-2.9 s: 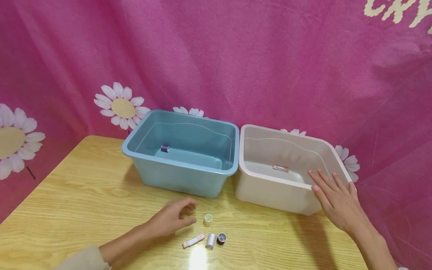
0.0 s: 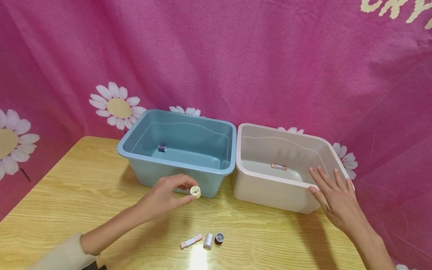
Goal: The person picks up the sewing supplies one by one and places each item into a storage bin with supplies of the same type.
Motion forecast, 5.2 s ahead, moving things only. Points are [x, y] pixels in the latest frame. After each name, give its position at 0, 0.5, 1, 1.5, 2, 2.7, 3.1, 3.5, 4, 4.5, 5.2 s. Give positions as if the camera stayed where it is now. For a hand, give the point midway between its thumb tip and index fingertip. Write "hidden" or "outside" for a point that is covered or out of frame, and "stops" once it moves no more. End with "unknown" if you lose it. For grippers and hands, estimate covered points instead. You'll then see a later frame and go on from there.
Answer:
pale yellow thread spool: [196, 192] [193, 172] [192, 156] [193, 146] [196, 146] [195, 143] [194, 141] [191, 144] [190, 147] [189, 148] hidden
left hand: [200, 192] [198, 172] [197, 157] [197, 148] [200, 147] [199, 143] [197, 142] [195, 144] stops

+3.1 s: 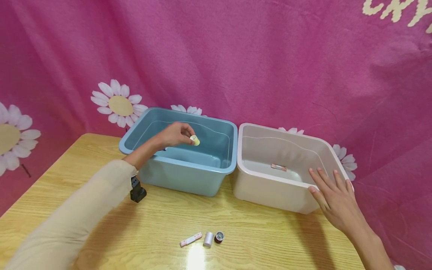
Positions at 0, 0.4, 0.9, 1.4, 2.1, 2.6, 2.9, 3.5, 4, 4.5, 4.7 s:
left hand: [198, 140] [196, 143] [194, 146] [194, 147] [194, 146] [197, 142] [199, 139] [201, 145] [209, 168] [212, 193] [213, 200]

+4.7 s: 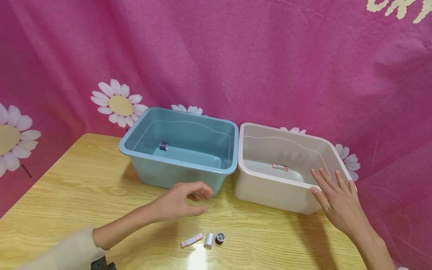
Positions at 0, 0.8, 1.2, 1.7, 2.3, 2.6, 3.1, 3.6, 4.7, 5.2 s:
white thread spool: [209, 240] [209, 240] [209, 240] [209, 240] [210, 240] [210, 240] [210, 240] [209, 240] [205, 223] [200, 208]
left hand: [213, 201] [215, 223] [216, 230] [216, 233] [216, 234] [216, 235] [216, 236] [215, 235] [210, 219] [203, 206]

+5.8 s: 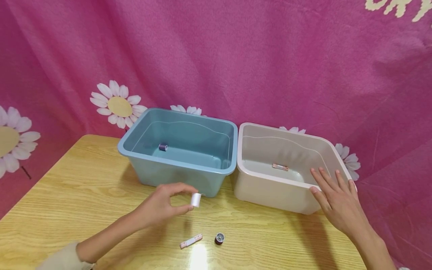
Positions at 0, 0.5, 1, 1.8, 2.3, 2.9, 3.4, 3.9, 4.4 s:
white thread spool: [196, 200] [190, 181] [187, 169] [187, 152] [189, 145] [190, 141] [191, 139] stops
left hand: [199, 198] [194, 181] [190, 169] [191, 153] [192, 146] [193, 140] [196, 138] stops

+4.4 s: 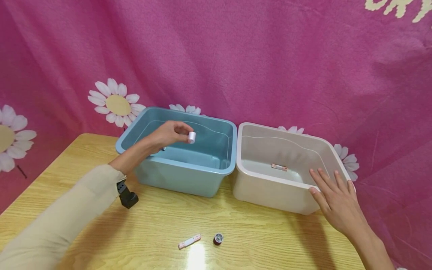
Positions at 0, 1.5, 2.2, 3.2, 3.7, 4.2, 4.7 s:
white thread spool: [192, 137] [189, 145] [186, 147] [184, 146] [192, 152] stops
left hand: [196, 137] [194, 145] [192, 149] [190, 145] [192, 138] [197, 135] [207, 141]

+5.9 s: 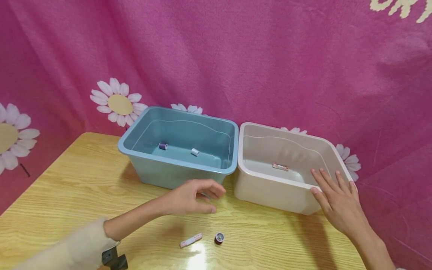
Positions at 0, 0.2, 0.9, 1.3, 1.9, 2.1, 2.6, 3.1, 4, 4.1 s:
black thread spool: [219, 238] [219, 238] [219, 238] [219, 238] [219, 238] [219, 238] [219, 239] [219, 238] [219, 231] [218, 229]
left hand: [224, 199] [223, 208] [223, 221] [223, 226] [223, 232] [224, 234] [224, 236] [224, 236] [223, 228] [223, 226]

